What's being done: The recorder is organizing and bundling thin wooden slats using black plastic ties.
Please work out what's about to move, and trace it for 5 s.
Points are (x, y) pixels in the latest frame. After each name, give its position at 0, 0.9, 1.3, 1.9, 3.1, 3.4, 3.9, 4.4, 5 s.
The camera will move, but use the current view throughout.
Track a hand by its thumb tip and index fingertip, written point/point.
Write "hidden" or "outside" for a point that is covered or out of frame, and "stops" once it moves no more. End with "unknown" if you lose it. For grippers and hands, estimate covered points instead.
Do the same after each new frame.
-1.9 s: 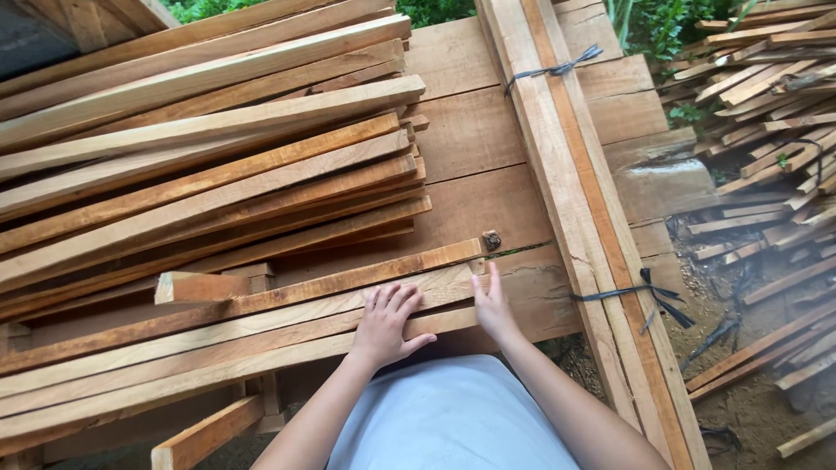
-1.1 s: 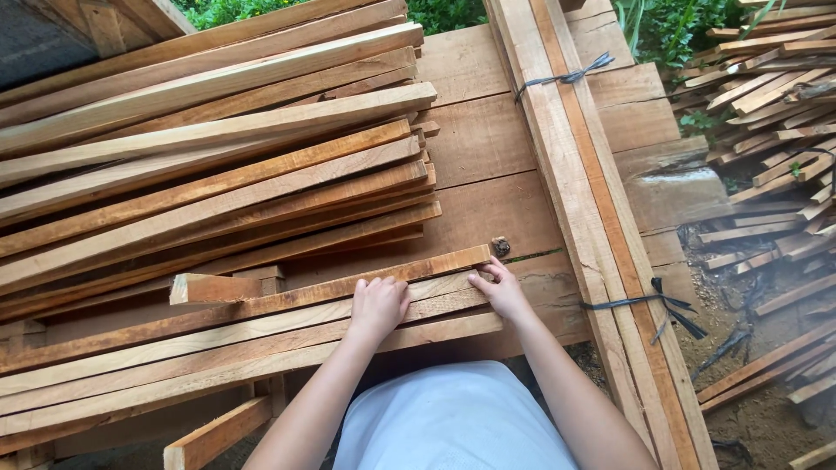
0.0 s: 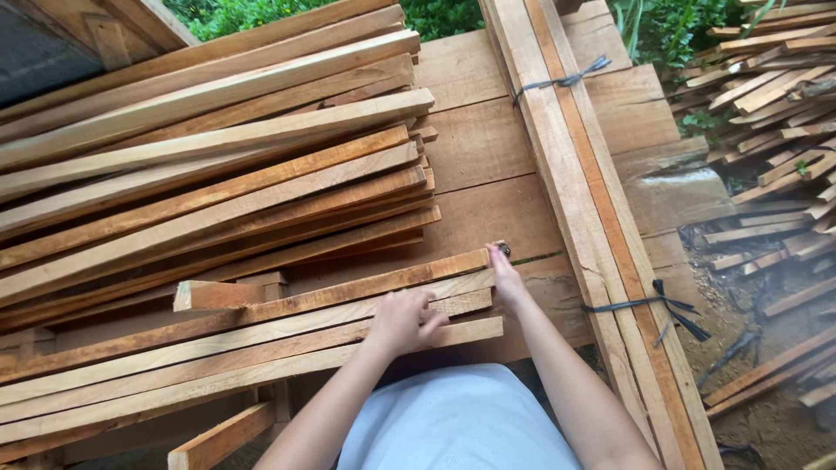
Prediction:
pale wooden slat: (183, 390) (183, 390) (183, 390) (181, 390) (71, 423) (71, 423) (71, 423) (39, 432) (47, 428)
pinkish wooden slat: (183, 368) (181, 370) (175, 372) (155, 375) stops
cream wooden slat: (183, 349) (181, 354) (165, 350) stops
left hand: (441, 317)/(430, 298) (440, 316)/(431, 302) (449, 315)/(440, 302) (452, 336)/(455, 313) (179, 402)/(158, 357) (152, 425)/(119, 390) (100, 445)/(113, 440) (89, 439)/(94, 435) (16, 438)/(66, 422)
right hand: (495, 253)/(486, 246) (497, 262)/(486, 258) (493, 268)/(488, 257) (495, 267)/(489, 254) (239, 404)/(228, 363) (245, 387)/(239, 352) (91, 420)/(120, 374) (49, 437)/(45, 417) (47, 437)/(45, 415)

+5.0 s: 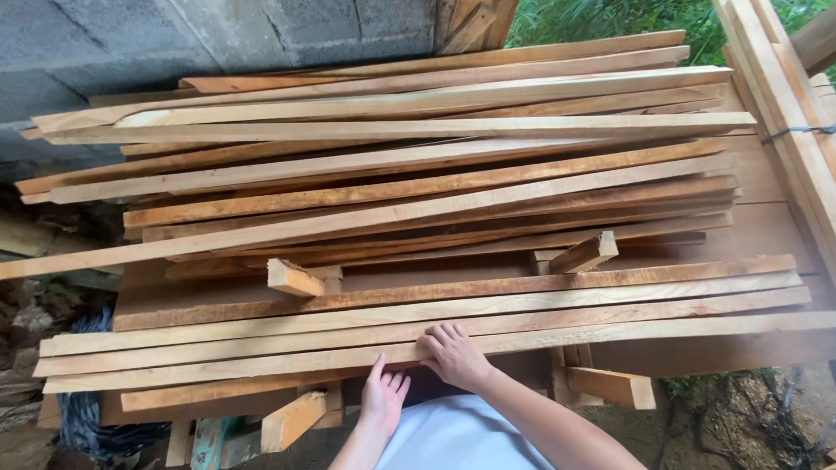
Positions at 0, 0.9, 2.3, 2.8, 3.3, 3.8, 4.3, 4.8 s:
left hand: (379, 360)/(393, 356) (369, 352)/(387, 354) (357, 351)/(372, 360) (402, 334)/(417, 344) (394, 341)/(407, 343) (412, 341)/(426, 340) (395, 340)/(400, 342) (389, 337)/(409, 342)
right hand: (423, 360)/(423, 339) (424, 361)/(421, 339) (428, 366)/(429, 320) (419, 297)/(439, 275) (420, 296)/(439, 276) (422, 296)/(439, 276) (422, 295)/(439, 275) (421, 295)/(446, 290)

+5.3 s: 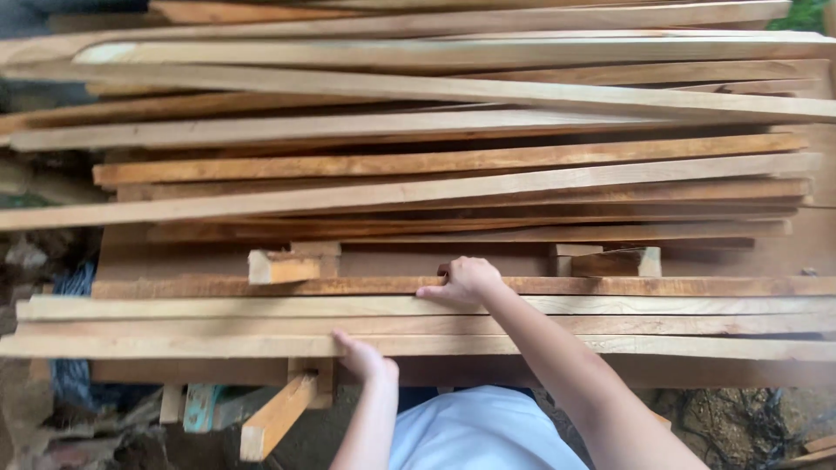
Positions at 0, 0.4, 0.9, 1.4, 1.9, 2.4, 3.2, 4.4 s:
left hand: (331, 335)/(344, 336) (335, 319)/(338, 340) (409, 374)/(407, 376) (386, 357)/(388, 331) (385, 356)/(389, 332) (385, 354)/(390, 332) (384, 356)/(387, 328) (395, 356)/(392, 341)
right hand: (415, 297)/(456, 289) (423, 292)/(430, 261) (455, 355)/(450, 329) (452, 358)/(453, 337) (458, 356)/(452, 335) (453, 356)/(451, 336) (451, 352)/(448, 329) (454, 365)/(459, 345)

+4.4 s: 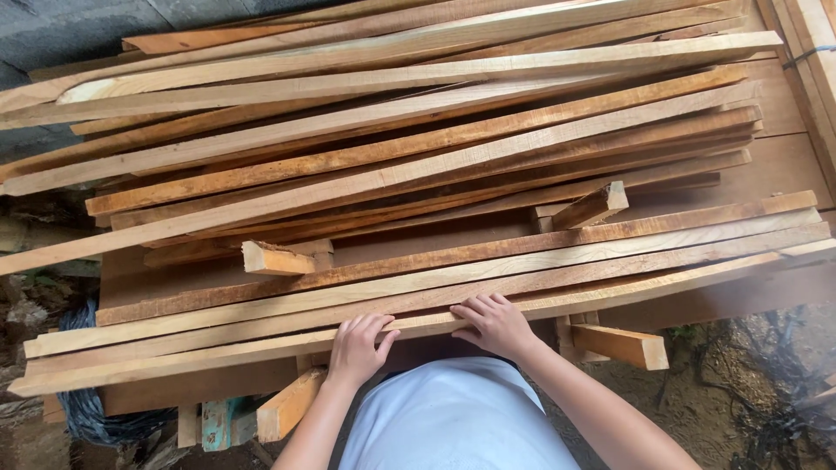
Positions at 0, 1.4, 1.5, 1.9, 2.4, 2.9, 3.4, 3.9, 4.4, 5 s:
pale wooden slat: (421, 326) (417, 317) (417, 318) (411, 320) (413, 317) (413, 317) (409, 320) (394, 323) (383, 328) (383, 328)
pinkish wooden slat: (421, 300) (421, 300) (421, 300) (421, 300) (421, 300) (421, 300) (405, 305) (393, 307) (378, 307) (378, 307)
cream wooden slat: (421, 281) (421, 281) (421, 281) (421, 281) (421, 281) (421, 281) (402, 287) (389, 288) (374, 288) (374, 288)
dark brown wooden slat: (441, 258) (441, 258) (441, 258) (441, 258) (441, 258) (441, 258) (424, 263) (416, 262) (402, 261) (402, 261)
left hand: (397, 333)/(392, 321) (403, 335)/(397, 309) (407, 336)/(400, 300) (432, 336)/(401, 275) (415, 285)/(390, 255) (420, 337)/(425, 336) (398, 317)/(413, 305) (407, 312)/(419, 306) (414, 328)/(423, 331) (240, 333)/(251, 354)
right hand: (453, 330)/(455, 310) (443, 323)/(446, 300) (448, 323)/(445, 290) (437, 335)/(435, 264) (436, 279)/(461, 238) (424, 286)/(443, 239) (419, 272)/(432, 255) (420, 270)/(436, 253) (388, 289)/(376, 270) (232, 339)/(222, 294)

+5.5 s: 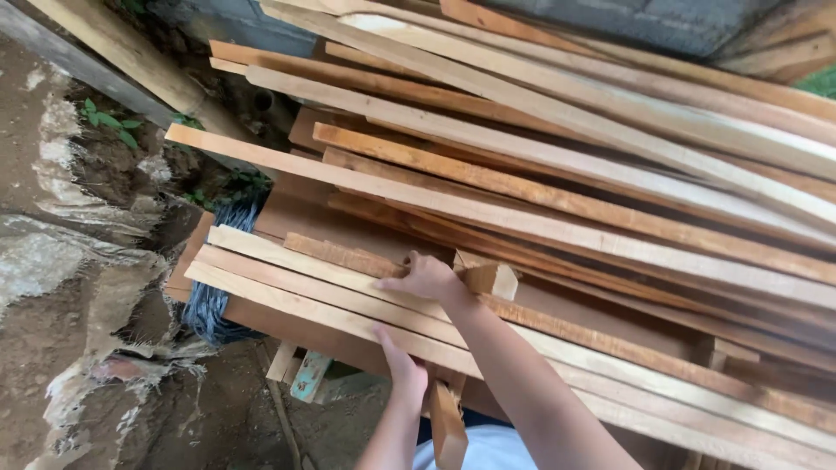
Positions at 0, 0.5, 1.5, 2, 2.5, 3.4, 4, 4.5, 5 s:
pale wooden slat: (516, 380) (505, 373) (523, 374) (523, 374) (523, 374) (537, 388) (526, 386) (523, 370) (523, 370)
pinkish wooden slat: (520, 360) (508, 353) (528, 354) (528, 354) (528, 354) (538, 365) (528, 363) (528, 351) (528, 351)
cream wooden slat: (525, 339) (511, 335) (534, 334) (534, 334) (534, 334) (544, 346) (533, 343) (533, 332) (533, 332)
left hand: (374, 331)/(403, 323) (370, 334)/(391, 322) (400, 324)/(344, 325) (586, 406)/(585, 390) (593, 373)/(580, 355) (582, 389)/(574, 383) (572, 388)/(558, 381) (454, 445)/(457, 438) (433, 368)/(415, 298)
right hand: (380, 288)/(415, 261) (368, 269)/(378, 273) (444, 369)/(448, 313) (515, 369)/(515, 317) (615, 352)/(620, 340) (629, 356)/(634, 349) (610, 355)/(616, 346) (558, 375)/(557, 343) (462, 355)/(499, 305)

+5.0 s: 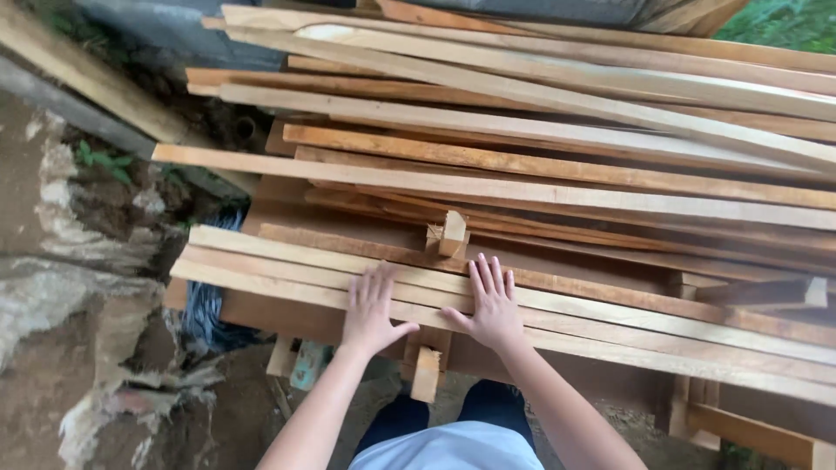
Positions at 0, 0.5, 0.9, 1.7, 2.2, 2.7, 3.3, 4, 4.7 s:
black plastic tie: hidden hidden hidden hidden hidden (170, 266) (170, 279) (203, 279) (364, 276)
left hand: (417, 330)/(392, 267) (406, 329)/(396, 267) (408, 327)/(395, 267) (268, 291)/(268, 272) (175, 281)/(168, 271) (183, 286)/(182, 283) (183, 297)/(191, 288) (204, 302)/(217, 291) (268, 308)/(276, 304)
right hand: (442, 313)/(471, 264) (440, 311)/(470, 264) (441, 309)/(470, 264) (255, 278)/(261, 259) (176, 312)/(184, 300) (162, 292)/(179, 278) (143, 283)/(146, 285) (192, 249)/(178, 236) (337, 227)/(341, 224)

